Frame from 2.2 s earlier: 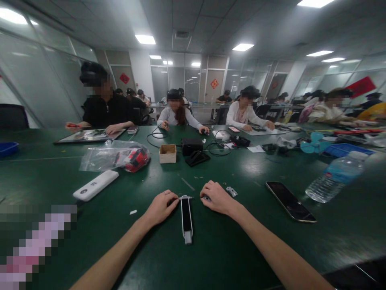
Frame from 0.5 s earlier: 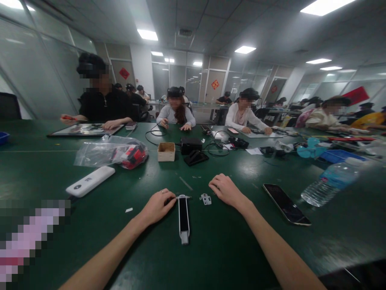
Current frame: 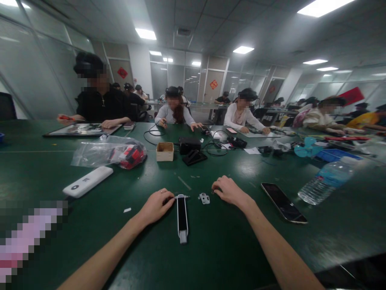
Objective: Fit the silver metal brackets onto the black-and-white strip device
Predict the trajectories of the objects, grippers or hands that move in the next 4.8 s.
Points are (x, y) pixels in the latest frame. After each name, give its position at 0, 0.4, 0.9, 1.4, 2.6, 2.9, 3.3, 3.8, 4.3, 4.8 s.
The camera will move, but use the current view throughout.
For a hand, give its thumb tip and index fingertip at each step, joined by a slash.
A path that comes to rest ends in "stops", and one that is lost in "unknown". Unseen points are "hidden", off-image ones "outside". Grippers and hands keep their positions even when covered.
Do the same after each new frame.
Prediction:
right hand: (215, 190)/(213, 191) (214, 189)/(214, 192) (193, 195)/(192, 196) (192, 198)/(191, 200) (191, 200)/(189, 198) stops

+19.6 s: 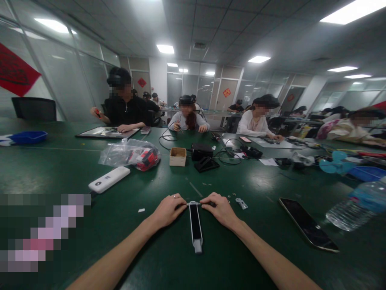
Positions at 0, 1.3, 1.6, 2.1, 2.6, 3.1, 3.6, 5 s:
black-and-white strip device: (195, 226) (196, 225) (196, 225) (196, 225) (196, 225) (195, 226) (196, 225) (175, 223)
right hand: (203, 205)/(200, 203) (202, 204)/(200, 204) (202, 204)/(200, 204) (201, 202)/(201, 206) (201, 203)/(201, 205) (202, 205)/(198, 203) (203, 204)/(198, 202) (196, 220)/(196, 224)

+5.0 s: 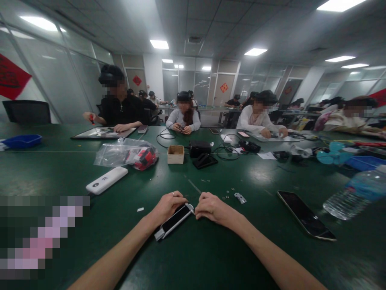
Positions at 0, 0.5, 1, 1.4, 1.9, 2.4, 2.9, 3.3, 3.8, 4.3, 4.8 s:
black-and-white strip device: (174, 222) (174, 222) (174, 223) (174, 223) (174, 223) (174, 222) (179, 220) (187, 221) (198, 220) (199, 219) (201, 220)
left hand: (185, 203)/(190, 205) (183, 204)/(189, 206) (183, 204)/(188, 206) (184, 204)/(189, 205) (182, 203)/(188, 206) (181, 201)/(185, 202) (181, 196)/(185, 196) (181, 197)/(185, 197) (185, 201)/(187, 202) (187, 201)/(186, 203) (189, 203)/(186, 204)
right hand: (195, 217)/(195, 221) (193, 215)/(196, 216) (194, 215)/(196, 215) (196, 217)/(197, 217) (195, 216)/(196, 215) (194, 209)/(195, 210) (194, 203)/(195, 204) (197, 201)/(200, 202) (202, 196)/(206, 200) stops

